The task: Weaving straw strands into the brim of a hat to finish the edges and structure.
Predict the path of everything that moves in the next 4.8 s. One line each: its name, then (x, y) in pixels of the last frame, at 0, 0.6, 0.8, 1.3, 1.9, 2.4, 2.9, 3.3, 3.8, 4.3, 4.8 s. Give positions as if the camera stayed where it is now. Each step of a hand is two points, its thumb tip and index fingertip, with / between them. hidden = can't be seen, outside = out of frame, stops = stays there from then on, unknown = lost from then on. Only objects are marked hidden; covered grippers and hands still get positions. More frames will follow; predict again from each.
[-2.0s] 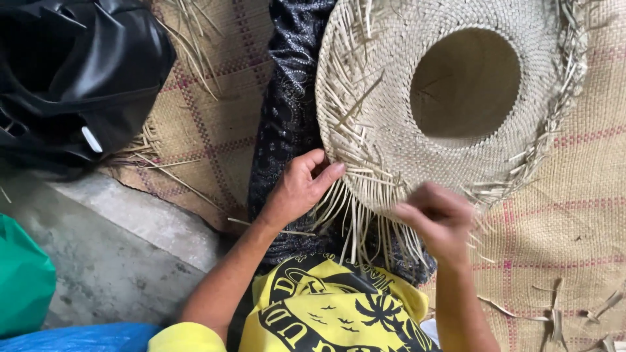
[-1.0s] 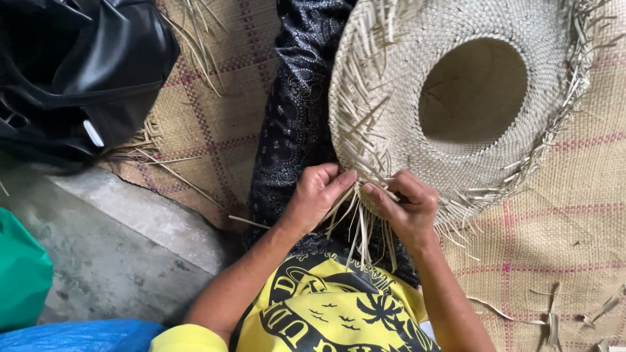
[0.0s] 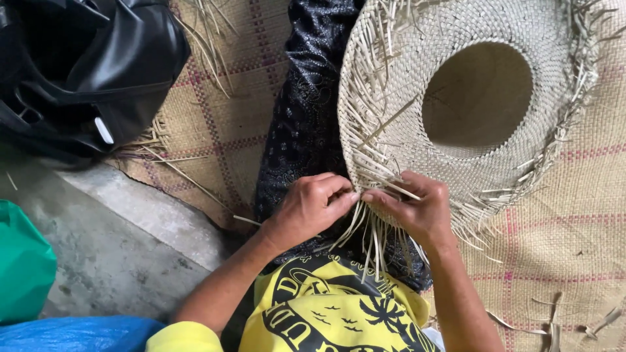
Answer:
left hand: (353, 197)/(351, 193) (354, 206)/(354, 211) (351, 193)/(365, 193) (351, 202)/(350, 195) (360, 193)/(358, 178) (360, 191)/(348, 180) (360, 183)/(344, 191) (352, 173)/(343, 194) (363, 175)/(355, 189) stops
right hand: (369, 194)/(384, 196) (371, 199)/(379, 200) (378, 198)/(385, 199) (376, 194)/(381, 194) (376, 197)/(376, 194) (375, 191)/(384, 192) (397, 208)/(419, 209) (383, 195)/(396, 200) (382, 188)/(393, 202) (388, 194)/(400, 207) (382, 189)/(392, 201)

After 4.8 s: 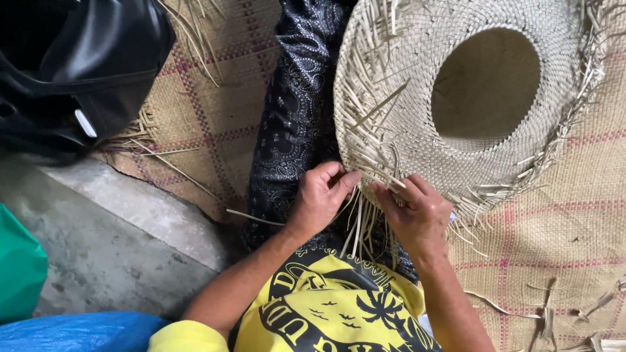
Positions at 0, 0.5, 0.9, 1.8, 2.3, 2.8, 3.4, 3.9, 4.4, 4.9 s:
woven straw hat: (469, 90) (473, 91) (475, 93) (473, 94) (478, 92) (477, 94) (481, 105) (471, 99) (483, 94) (479, 93)
left hand: (360, 174)/(355, 187) (362, 168)/(360, 176) (359, 173)/(355, 190) (351, 192)/(359, 192) (360, 223)/(362, 218) (361, 193)/(355, 185) (370, 195)/(351, 183) (357, 182)/(349, 181) (361, 171)/(341, 192) (364, 173)/(352, 190)
right hand: (380, 185)/(391, 198) (379, 186)/(387, 192) (375, 183)/(388, 200) (374, 192)/(385, 186) (379, 188)/(383, 180) (379, 192)/(380, 181) (375, 196)/(377, 189) (385, 188)/(410, 194) (386, 192)/(398, 200) (378, 183)/(387, 196)

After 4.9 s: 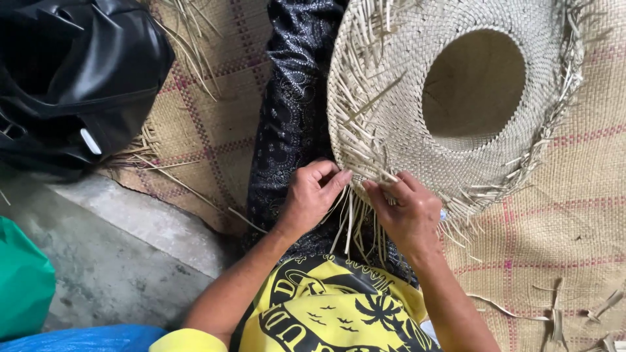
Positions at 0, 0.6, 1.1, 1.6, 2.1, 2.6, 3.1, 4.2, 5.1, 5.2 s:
woven straw hat: (458, 90) (479, 80) (467, 60) (502, 55) (465, 70) (469, 70) (474, 68) (488, 65) (525, 65) (533, 64)
left hand: (354, 174)/(344, 191) (361, 183)/(360, 178) (339, 159)/(337, 157) (365, 157)/(367, 151) (362, 164)/(360, 167) (359, 172)/(356, 168) (362, 162)/(359, 172) (363, 169)/(340, 191) (378, 196)/(393, 194) (377, 209)/(386, 211)
right hand: (370, 184)/(380, 196) (395, 188)/(405, 202) (392, 191)/(403, 203) (425, 191)/(433, 196) (416, 186)/(413, 185) (389, 173)/(398, 178) (381, 170)/(393, 180) (363, 177)/(378, 180) (390, 173)/(389, 158) (390, 172)/(391, 158)

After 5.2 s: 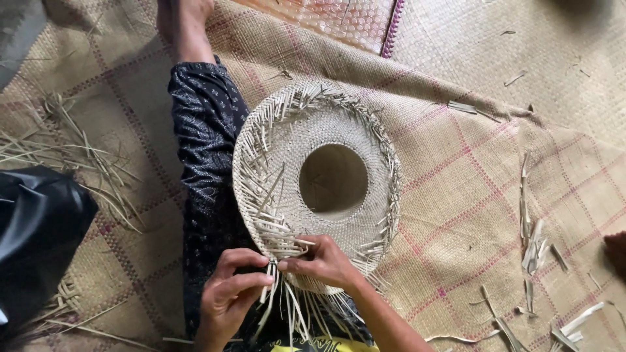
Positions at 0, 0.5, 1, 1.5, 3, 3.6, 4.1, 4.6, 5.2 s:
woven straw hat: (318, 185) (317, 181) (313, 188) (308, 191) (310, 194) (306, 194) (309, 192) (306, 191) (302, 193)
left hand: (271, 286)/(272, 280) (264, 272)/(266, 264) (260, 271)/(257, 267) (271, 273)/(259, 261) (262, 258)/(261, 280) (265, 259)/(265, 272) (274, 257)/(273, 272) (270, 259)/(267, 276) (264, 263)/(264, 279)
right hand: (285, 267)/(285, 259) (278, 261)/(281, 253) (272, 264)/(277, 262) (279, 273)/(281, 275) (291, 271)/(300, 273) (288, 266)/(300, 273) (291, 268)/(302, 276) (293, 267)/(303, 272) (285, 270)/(298, 276)

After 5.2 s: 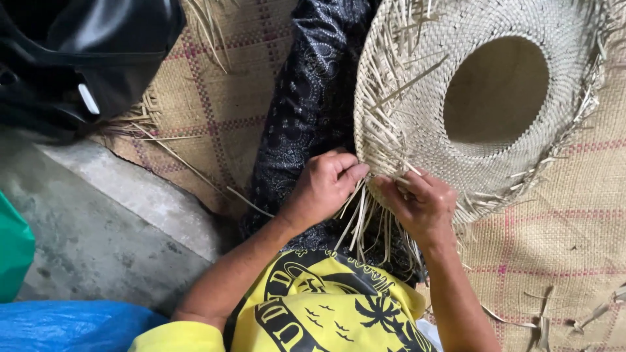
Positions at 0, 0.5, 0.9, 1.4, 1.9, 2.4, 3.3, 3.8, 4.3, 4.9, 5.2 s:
woven straw hat: (478, 94) (474, 97) (480, 97) (502, 101) (521, 88) (488, 111) (488, 105) (488, 102) (510, 103) (475, 101) (475, 97)
left hand: (368, 168)/(357, 184) (361, 170)/(358, 186) (364, 169)/(358, 184) (360, 189)/(358, 184) (376, 200)/(379, 193) (376, 197)/(380, 194) (365, 190)/(368, 181) (386, 195)/(389, 167) (398, 190)/(383, 186) (365, 176)/(352, 178) (368, 165)/(351, 171)
right hand: (383, 181)/(395, 196) (379, 182)/(390, 190) (379, 180)/(391, 196) (387, 192)/(392, 194) (391, 195)/(399, 198) (393, 201)/(391, 203) (391, 191)/(394, 193) (385, 191)/(390, 193) (399, 186)/(411, 195) (403, 186)/(426, 200) (432, 199)/(443, 204)

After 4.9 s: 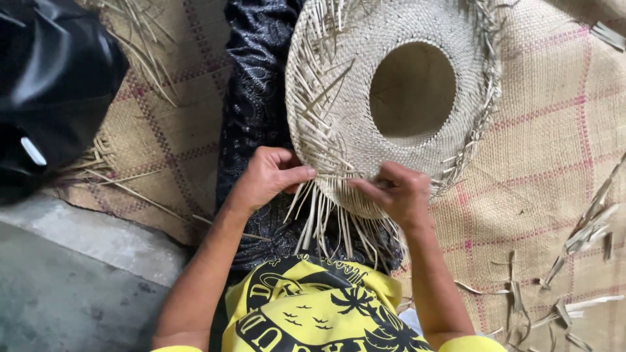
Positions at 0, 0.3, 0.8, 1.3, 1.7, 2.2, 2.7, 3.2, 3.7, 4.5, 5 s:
woven straw hat: (395, 94) (393, 90) (388, 91) (387, 87) (388, 87) (390, 89) (388, 97) (382, 90) (379, 95) (385, 94) (388, 89)
left hand: (317, 176)/(306, 180) (316, 165)/(304, 174) (324, 182)/(316, 177) (319, 185)/(316, 176) (319, 182)/(315, 178) (316, 166)/(316, 182) (311, 168)/(310, 190) (311, 184)/(314, 182) (303, 183)/(311, 181) (310, 183)/(306, 175) (317, 189)/(314, 178)
right hand: (356, 180)/(379, 188) (382, 186)/(392, 188) (350, 172)/(350, 173) (350, 179)/(358, 180) (345, 179)/(351, 187) (336, 177)/(343, 188) (329, 182)/(337, 187) (330, 183)/(346, 185) (342, 184)/(347, 182) (341, 183)/(345, 175) (334, 188)/(332, 188)

